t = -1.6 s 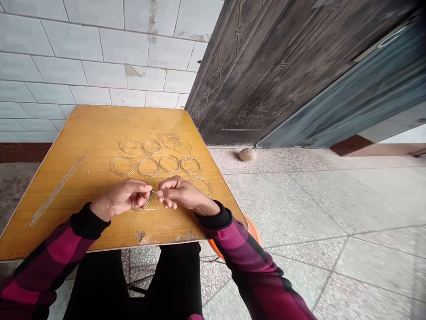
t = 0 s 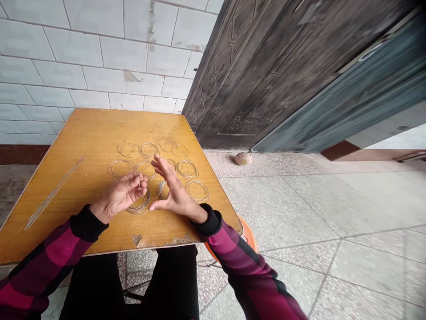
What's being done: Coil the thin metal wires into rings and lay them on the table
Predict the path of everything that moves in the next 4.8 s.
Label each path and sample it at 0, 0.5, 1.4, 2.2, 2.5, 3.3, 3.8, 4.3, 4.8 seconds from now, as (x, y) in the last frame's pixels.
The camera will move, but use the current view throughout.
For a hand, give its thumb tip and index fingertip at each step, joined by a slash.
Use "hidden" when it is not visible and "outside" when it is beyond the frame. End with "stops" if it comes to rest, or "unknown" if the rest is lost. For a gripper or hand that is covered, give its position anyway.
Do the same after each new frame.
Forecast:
thin metal wire: (152, 184) (155, 184) (156, 184) (154, 183) (154, 190) (153, 191) (152, 191) (152, 209) (147, 200)
left hand: (143, 180)/(141, 178) (145, 182)/(142, 182) (143, 182)/(143, 183) (141, 180)/(140, 184) (142, 181)/(141, 184) (142, 183)/(140, 187) (141, 183)/(140, 185) (147, 195)/(147, 199) (148, 192)/(146, 196)
right hand: (148, 215)/(157, 157) (147, 209)/(161, 157) (148, 211)/(164, 157) (150, 206)/(163, 154) (154, 220)/(166, 152) (151, 221)/(157, 161) (152, 218)/(157, 159) (152, 196)/(144, 194) (151, 194)/(150, 196)

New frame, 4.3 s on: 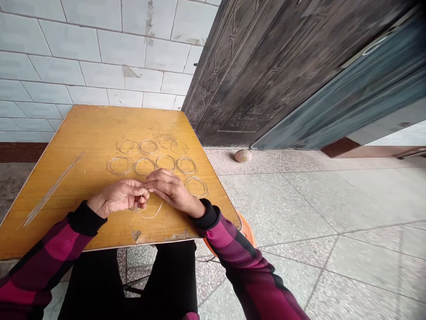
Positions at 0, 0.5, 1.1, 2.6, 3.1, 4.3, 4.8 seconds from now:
thin metal wire: (151, 205) (146, 197) (146, 186) (149, 184) (147, 185) (145, 188) (145, 184)
left hand: (146, 192)/(146, 195) (147, 188)/(145, 192) (145, 181)/(145, 186) (137, 165)/(157, 177) (144, 171)/(153, 182) (140, 168)/(151, 173) (137, 167)/(147, 171)
right hand: (150, 192)/(142, 190) (150, 191)/(149, 193) (153, 181)/(152, 184) (156, 175)/(154, 178) (155, 179)/(153, 182) (154, 175)/(156, 179) (155, 173)/(156, 177)

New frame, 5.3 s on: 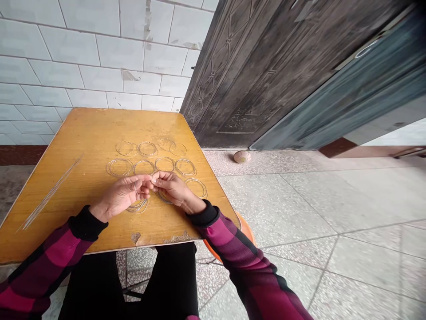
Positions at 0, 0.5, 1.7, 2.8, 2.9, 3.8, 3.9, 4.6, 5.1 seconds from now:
thin metal wire: (144, 189) (144, 191) (144, 191) (147, 199) (146, 197) (142, 186) stops
left hand: (141, 182)/(150, 179) (142, 186)/(154, 182) (141, 175)/(143, 178) (145, 189)/(146, 196) (141, 185)/(142, 193) (133, 178)/(130, 187) stops
right hand: (152, 180)/(152, 182) (152, 181)/(153, 182) (150, 181)/(154, 184) (148, 185)/(148, 181) (152, 180)/(149, 180) (139, 212)/(157, 157) (138, 212)/(153, 159) (136, 206)/(151, 162) (136, 203)/(153, 161)

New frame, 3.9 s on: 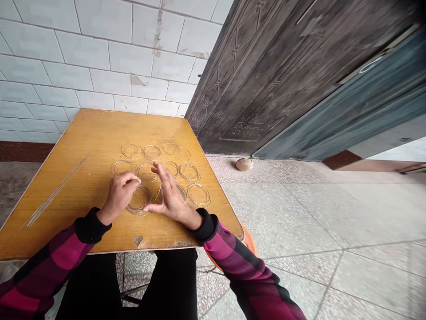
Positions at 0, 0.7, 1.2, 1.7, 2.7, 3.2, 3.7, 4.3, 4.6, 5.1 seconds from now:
thin metal wire: (147, 188) (147, 188) (147, 187) (146, 187) (150, 185) (148, 189) (145, 188) (139, 193) (139, 194) (138, 198)
left hand: (138, 180)/(135, 189) (138, 180)/(134, 188) (137, 179)/(135, 187) (141, 180)/(139, 187) (144, 179)/(141, 185) (144, 180)/(141, 184) (137, 175)/(138, 177) (133, 176)/(137, 177) (131, 175)/(136, 177) (132, 181)/(134, 185)
right hand: (142, 214)/(160, 162) (140, 208)/(157, 165) (140, 205)/(159, 164) (141, 202)/(157, 165) (144, 205)/(162, 160) (157, 180)/(155, 177) (157, 180)/(156, 178) (150, 186)/(149, 186) (149, 185)/(149, 187) (157, 177)/(157, 178)

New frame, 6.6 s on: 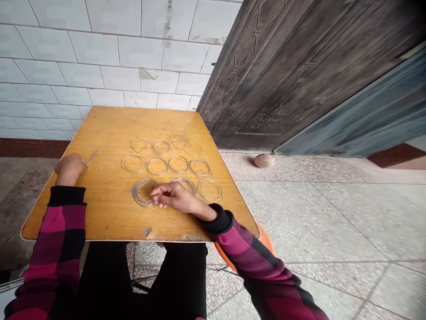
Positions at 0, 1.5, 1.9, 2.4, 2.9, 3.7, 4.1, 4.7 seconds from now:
thin metal wire: hidden (72, 139) (142, 163) (159, 163) (157, 163) (160, 187) (160, 199) (157, 213)
left hand: (88, 164)/(81, 165) (67, 138)/(66, 136) (126, 154)/(121, 154) (143, 163)/(140, 163) (130, 153)/(135, 160) (124, 149)/(132, 173) (142, 169)/(140, 184) (153, 184)/(147, 197)
right hand: (152, 200)/(151, 198) (157, 190)/(154, 192) (162, 178)/(156, 172) (175, 167)/(170, 163) (178, 158)/(176, 159) (203, 154)/(186, 176) (193, 172)/(184, 192) (172, 186)/(173, 202)

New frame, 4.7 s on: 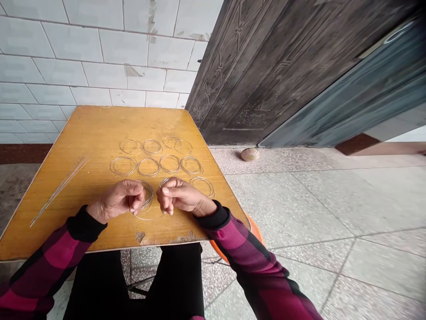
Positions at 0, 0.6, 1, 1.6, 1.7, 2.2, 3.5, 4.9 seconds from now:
thin metal wire: (148, 219) (150, 224) (150, 224) (147, 206) (148, 207) (152, 211) (153, 183) (150, 192)
left hand: (142, 188)/(137, 202) (149, 202)/(148, 215) (149, 206)/(147, 215) (150, 195)/(146, 202) (150, 196)/(147, 203) (150, 207)/(151, 207) (141, 183)/(141, 186) (150, 193)/(149, 196)
right hand: (163, 189)/(165, 205) (151, 213)/(159, 220) (151, 210)/(153, 215) (151, 190)/(153, 194) (150, 191)/(153, 195) (152, 198)/(150, 201) (152, 214)/(161, 152) (153, 189)/(142, 187)

